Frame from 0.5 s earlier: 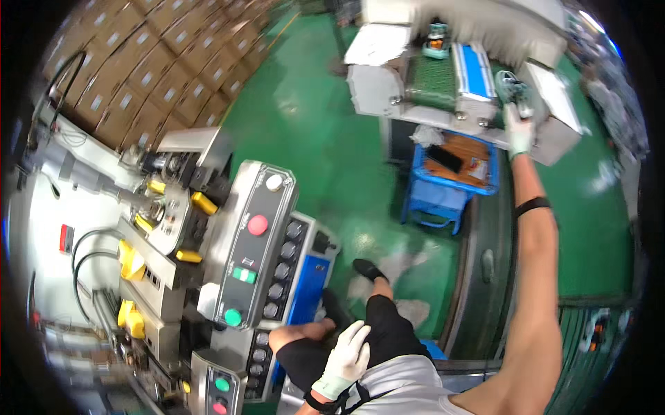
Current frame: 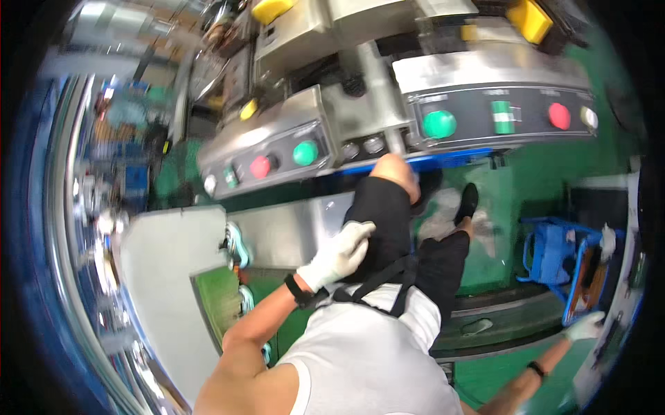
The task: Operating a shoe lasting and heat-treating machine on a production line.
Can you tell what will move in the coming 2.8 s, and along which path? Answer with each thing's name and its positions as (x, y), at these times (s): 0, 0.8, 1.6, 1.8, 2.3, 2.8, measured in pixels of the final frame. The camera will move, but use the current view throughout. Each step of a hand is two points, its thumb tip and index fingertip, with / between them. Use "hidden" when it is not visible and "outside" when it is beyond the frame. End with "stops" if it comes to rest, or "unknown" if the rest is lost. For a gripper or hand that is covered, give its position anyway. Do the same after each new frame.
black and turquoise sneaker: (245, 301) (256, 299) (188, 233) (225, 191) (389, 194) (278, 148)
black and turquoise sneaker: hidden hidden (245, 67) (245, 67) (262, 54) (211, 118)
left hand: (365, 243)/(371, 228) (270, 307)/(259, 304) (250, 235)/(249, 203) (244, 144)/(235, 117) (273, 55)/(263, 50) (204, 132)/(193, 121)
right hand: (598, 316)/(600, 322) (500, 206)/(511, 192) (308, 218)/(300, 223) (331, 216)/(328, 192) (407, 259)/(422, 214) (368, 209)/(384, 168)

